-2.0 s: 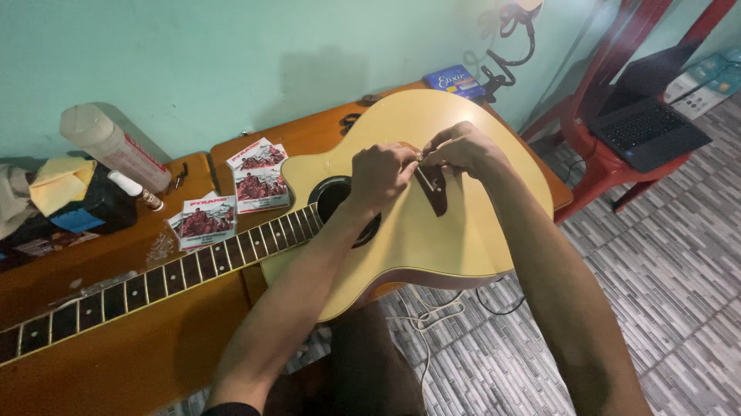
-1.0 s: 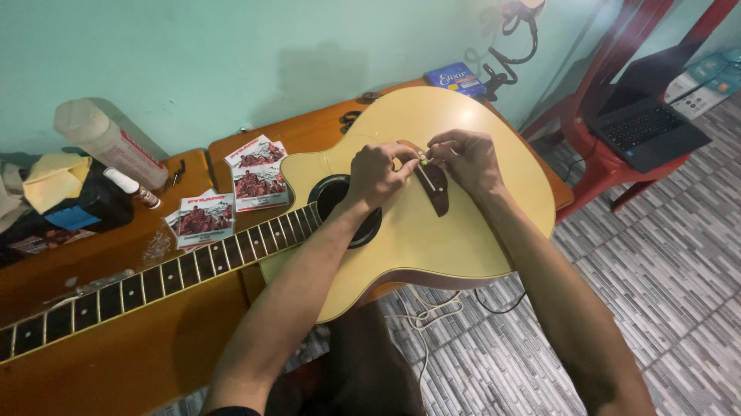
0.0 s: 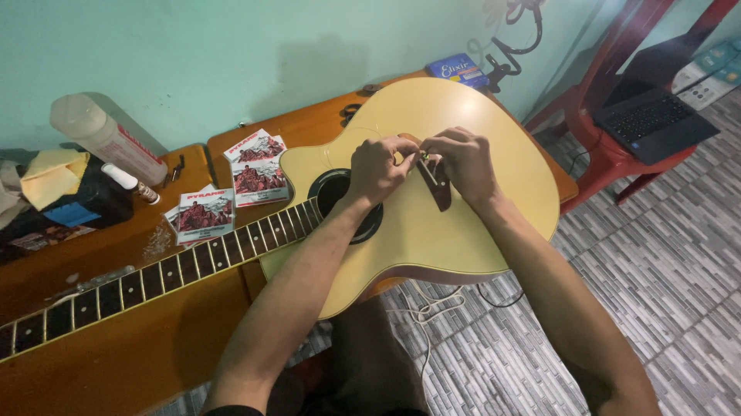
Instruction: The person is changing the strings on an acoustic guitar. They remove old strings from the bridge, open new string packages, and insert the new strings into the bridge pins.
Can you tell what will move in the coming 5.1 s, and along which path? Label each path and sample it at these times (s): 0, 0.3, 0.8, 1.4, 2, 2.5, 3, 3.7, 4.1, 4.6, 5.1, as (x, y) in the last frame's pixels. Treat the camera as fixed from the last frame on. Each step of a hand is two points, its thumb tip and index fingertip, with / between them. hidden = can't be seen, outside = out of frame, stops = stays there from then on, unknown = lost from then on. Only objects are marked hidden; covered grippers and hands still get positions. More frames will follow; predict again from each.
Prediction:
right hand: (438, 151)/(420, 148) (423, 154)/(410, 151) (431, 152)/(431, 139) (428, 152)/(429, 142) (425, 153)/(430, 149) (430, 153)/(434, 144) (426, 152)/(427, 155) (432, 147)/(434, 144) (425, 152)/(428, 156) (431, 155)/(426, 148) (435, 152)/(426, 150)

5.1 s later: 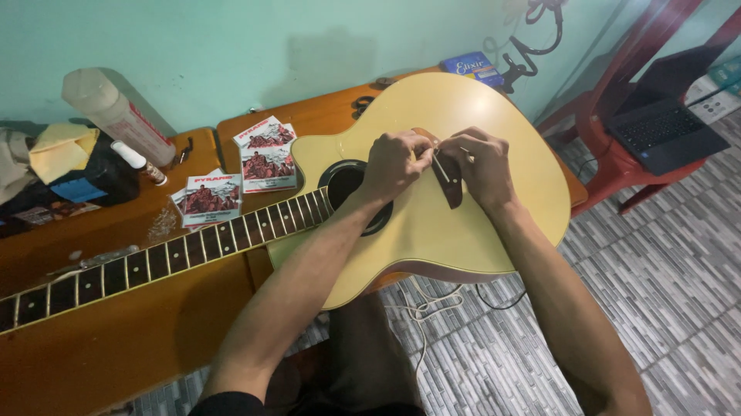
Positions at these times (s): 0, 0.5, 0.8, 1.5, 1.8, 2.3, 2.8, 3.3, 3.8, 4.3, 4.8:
right hand: (449, 148)/(440, 145) (444, 152)/(436, 149) (451, 144)/(445, 142) (449, 142)/(440, 144) (449, 142)/(443, 136) (447, 138)/(452, 132) (444, 145)/(441, 138) (444, 147)/(438, 142) (451, 153)/(437, 157) stops

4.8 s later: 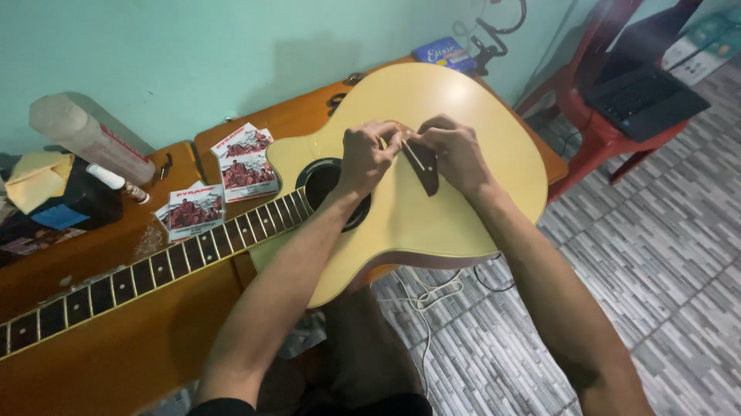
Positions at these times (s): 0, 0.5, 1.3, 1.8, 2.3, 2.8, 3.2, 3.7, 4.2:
thin guitar string: (401, 136) (399, 136) (388, 126) (391, 127) (393, 127) (384, 120) (380, 120) (376, 116) (248, 145)
left hand: (402, 134)/(402, 144) (401, 139)/(398, 149) (397, 127)/(393, 139) (392, 126)/(390, 141) (392, 127)/(394, 134) (382, 119)/(386, 128) (378, 121)/(383, 122) (376, 117)/(379, 118) (236, 152)/(246, 157)
right hand: (424, 149)/(414, 142) (423, 143)/(417, 133) (413, 153)/(418, 138) (407, 149)/(415, 137) (406, 131)/(398, 128) (401, 123)/(395, 124) (398, 120)/(393, 120) (400, 98)/(395, 98) (394, 120)/(387, 108)

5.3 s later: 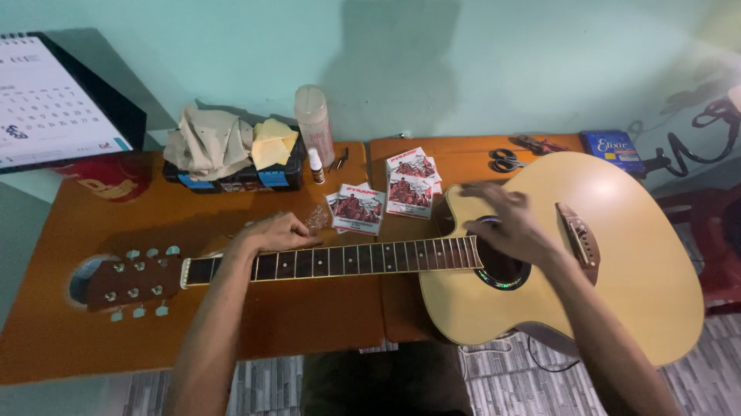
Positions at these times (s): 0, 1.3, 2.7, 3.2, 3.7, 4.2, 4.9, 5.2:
red and white string packet: (410, 196) (410, 196) (405, 175) (430, 165) (423, 170) (420, 161) (424, 171) (401, 164)
thin guitar string: (324, 242) (401, 235) hidden hidden hidden hidden hidden hidden
left hand: (313, 244)/(307, 252) (425, 284)/(408, 197) (415, 284)/(400, 250) (390, 177)/(381, 171) (401, 182)/(394, 182) (397, 168)/(397, 168) (404, 174)/(406, 182) (379, 170)/(377, 167)
right hand: (459, 225)/(461, 194) (384, 239)/(384, 239) (413, 179)/(421, 175) (423, 177)/(432, 174) (441, 181)/(455, 141) (423, 199)/(428, 162) (444, 165)/(441, 169) (458, 156)/(453, 163)

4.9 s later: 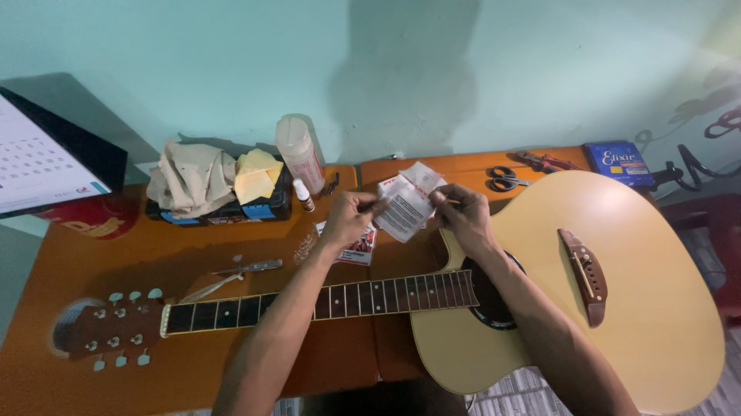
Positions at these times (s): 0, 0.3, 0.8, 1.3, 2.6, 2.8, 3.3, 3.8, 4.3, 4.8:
red and white string packet: (403, 209) (381, 198) (369, 230) (403, 220) stops
coiled guitar string: (438, 199) (447, 186) (435, 193) (414, 202) (419, 205) (420, 202) (427, 203) (420, 198) stops
left hand: (389, 204)/(392, 211) (365, 199)/(363, 195) (353, 229)/(352, 234) (402, 202)/(406, 206) (385, 175)/(418, 204) (393, 175)/(417, 195) (413, 200)/(425, 208) (411, 207)/(424, 179) (406, 195)/(415, 189) (408, 200)/(412, 188)
right hand: (430, 194)/(427, 198) (445, 183)/(441, 189) (439, 187)/(437, 193) (424, 194)/(424, 201) (432, 199)/(432, 171) (430, 193)/(428, 175) (443, 186)/(437, 172) (425, 196)/(424, 179) (431, 196)/(431, 176) (434, 194)/(430, 175)

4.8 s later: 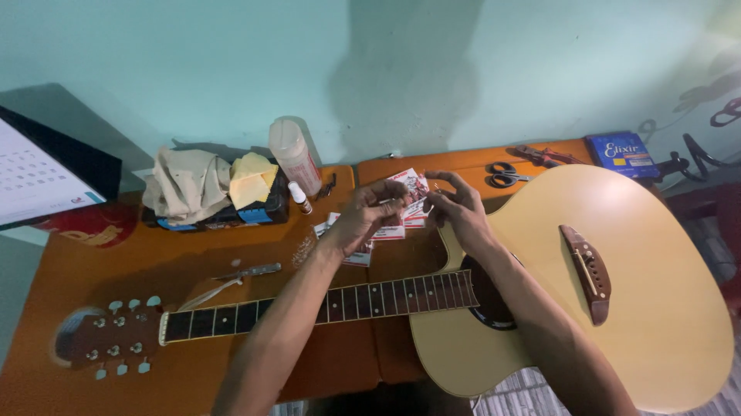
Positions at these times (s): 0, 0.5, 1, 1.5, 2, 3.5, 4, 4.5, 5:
coiled guitar string: (417, 201) (404, 192) (413, 205) (415, 202) (415, 203) (411, 199) stops
left hand: (403, 202)/(407, 189) (372, 173)/(377, 149) (395, 197)/(410, 172) (396, 195)/(407, 206) (387, 193)/(415, 196) (398, 195)/(411, 191) (392, 185)/(405, 189) (395, 192)/(408, 195) (402, 198)/(408, 193)
right hand: (430, 195)/(425, 175) (430, 186)/(418, 189) (416, 214)/(420, 164) (432, 199)/(429, 169) (433, 202)/(429, 167) (418, 203)/(421, 172) (426, 200)/(424, 170) (432, 195)/(421, 178) (434, 187)/(422, 187)

